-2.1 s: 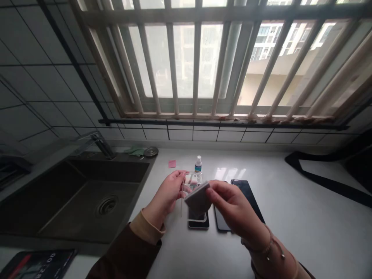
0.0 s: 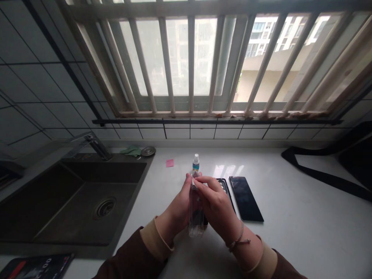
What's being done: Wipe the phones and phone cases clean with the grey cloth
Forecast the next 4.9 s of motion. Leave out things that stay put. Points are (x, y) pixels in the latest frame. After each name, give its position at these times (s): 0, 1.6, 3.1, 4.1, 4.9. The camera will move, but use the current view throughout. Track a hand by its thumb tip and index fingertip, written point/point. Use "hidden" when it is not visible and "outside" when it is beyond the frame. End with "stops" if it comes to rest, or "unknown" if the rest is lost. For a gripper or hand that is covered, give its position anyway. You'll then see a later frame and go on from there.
grey cleaning cloth: (194, 183) hidden hidden (189, 213) (192, 186)
clear phone case: (196, 207) (191, 204) (188, 200) (183, 191) (191, 199)
left hand: (190, 175)/(208, 176) (186, 170)/(205, 180) (183, 170)/(201, 176) (174, 167)/(189, 170) (183, 168)/(191, 176)

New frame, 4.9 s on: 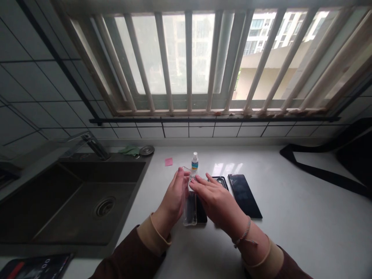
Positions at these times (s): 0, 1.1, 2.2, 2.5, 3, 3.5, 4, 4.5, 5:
grey cleaning cloth: (191, 184) (189, 205) (208, 179) (208, 177) (211, 174) (204, 178) (203, 176) (190, 191) (191, 188)
clear phone case: (189, 198) (179, 188) (196, 192) (198, 199) (195, 204) (195, 217) (193, 205) (178, 184) (174, 181)
left hand: (181, 167)/(190, 174) (168, 165)/(177, 168) (209, 191)/(201, 176) (199, 181)/(197, 172) (192, 171)/(207, 181) (200, 180)/(208, 193) (190, 175)/(198, 182) (164, 169)/(171, 169) (157, 167)/(168, 163)
right hand: (199, 193)/(188, 187) (190, 200)/(188, 205) (213, 173)/(209, 172) (214, 171)/(210, 170) (216, 171)/(212, 171) (210, 174)/(204, 175) (209, 180)/(203, 177) (200, 196)/(189, 193) (200, 193)/(191, 190)

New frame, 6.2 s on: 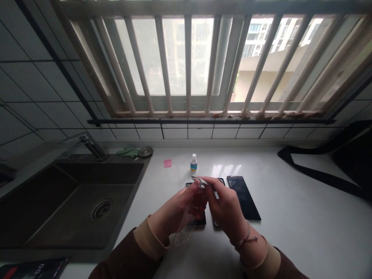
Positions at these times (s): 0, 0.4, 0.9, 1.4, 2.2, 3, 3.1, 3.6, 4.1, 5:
grey cleaning cloth: (199, 181) (198, 182) (180, 194) (198, 181) (189, 193) (192, 180) (187, 187) (180, 213) (188, 215) (188, 216)
clear phone case: (189, 215) (191, 213) (182, 191) (180, 182) (161, 179) (192, 210) (191, 208) (180, 196) (174, 196) (166, 206)
left hand: (197, 180)/(207, 196) (194, 178)/(203, 189) (180, 168)/(183, 172) (170, 163)/(172, 168) (160, 169)/(158, 167) (184, 171)/(206, 184) (181, 170)/(201, 181) (166, 166)/(184, 173) (183, 173)/(171, 173) (173, 184)/(163, 182)
right hand: (207, 187)/(198, 180) (207, 189)/(195, 182) (195, 204)/(179, 201) (204, 185)/(196, 177) (192, 190)/(186, 187) (202, 188)/(195, 178) (197, 197)/(184, 187) (192, 222)/(176, 223) (195, 211)/(187, 213) (193, 214)/(185, 213)

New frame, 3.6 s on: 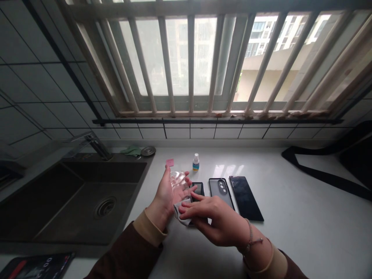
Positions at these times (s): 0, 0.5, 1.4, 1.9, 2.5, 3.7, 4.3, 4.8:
grey cleaning cloth: (182, 212) (191, 214) (190, 215) (190, 216) (191, 215) (194, 228) (202, 221) (214, 174)
clear phone case: (182, 195) (177, 195) (169, 205) (171, 204) (169, 206) (167, 193) stops
black-screened phone with pale pink edge: (198, 199) (198, 199) (198, 199) (198, 199) (198, 199) (200, 199) (199, 202) (201, 211)
left hand: (169, 165)/(186, 172) (185, 173)/(173, 172) (175, 184)/(165, 181) (176, 182)/(166, 180) (179, 183)/(170, 181) (200, 180)/(193, 182) (193, 176)/(204, 179) (195, 178)/(214, 192)
right hand: (195, 221)/(178, 221) (197, 210)/(189, 212) (195, 213)/(187, 212) (195, 214)/(187, 213) (196, 212)/(189, 211) (199, 229)/(195, 232) (199, 205)/(198, 210) (217, 173)/(212, 170)

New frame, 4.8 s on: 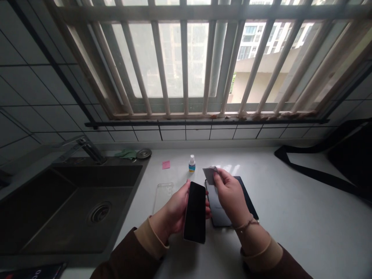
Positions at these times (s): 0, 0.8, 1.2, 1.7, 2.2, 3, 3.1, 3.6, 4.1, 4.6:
grey cleaning cloth: (210, 175) (181, 198) (175, 210) (213, 175) (188, 192) (196, 194) (209, 180) (187, 191) (170, 231) (194, 180)
black-screened phone with pale pink edge: (195, 212) (184, 201) (180, 196) (186, 204) (186, 203) (178, 195) (181, 201) (183, 206) (179, 195) (181, 203)
left hand: (191, 179)/(209, 193) (175, 175)/(193, 183) (169, 174)/(185, 179) (185, 174)/(203, 187) (183, 175)/(198, 181) (176, 170)/(190, 179) (181, 172)/(196, 184) (186, 174)/(199, 181) (174, 171)/(190, 180) (182, 173)/(197, 182)
right hand: (213, 174)/(208, 171) (192, 209)/(175, 202) (188, 220)/(173, 220) (220, 173)/(213, 170) (197, 199)/(184, 191) (206, 189)/(196, 186) (216, 177)/(208, 175) (196, 200)/(182, 195) (183, 235)/(166, 234) (204, 187)/(195, 179)

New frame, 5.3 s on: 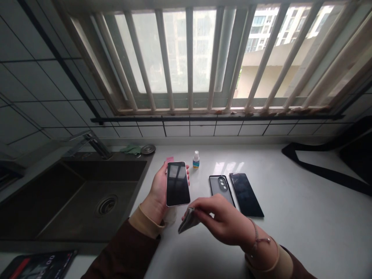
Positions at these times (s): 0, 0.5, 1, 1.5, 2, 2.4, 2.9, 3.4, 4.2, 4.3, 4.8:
grey cleaning cloth: (188, 221) (187, 191) (217, 174) (205, 176) (215, 174) (205, 175) (200, 177) (213, 177) (197, 182) (197, 184) (210, 178)
black-screened phone with pale pink edge: (178, 184) (180, 185) (186, 197) (194, 213) (194, 218) (191, 209) (187, 193) stops
left hand: (171, 162)/(188, 167) (173, 163)/(190, 168) (185, 166)/(206, 180) (194, 173)/(216, 198) (198, 176)/(219, 208) (192, 171)/(214, 194) (182, 169)/(198, 176) (184, 170)/(196, 174) (180, 170)/(193, 172) (178, 170)/(191, 173) (185, 168)/(195, 175)
right hand: (196, 212)/(186, 217) (199, 198)/(186, 191) (223, 169)/(217, 168) (212, 174)/(204, 178) (221, 168)/(214, 169) (212, 174)/(204, 176) (206, 180)/(199, 178) (218, 170)/(212, 172) (202, 187)/(193, 176) (201, 189)/(192, 178) (216, 172)/(207, 175)

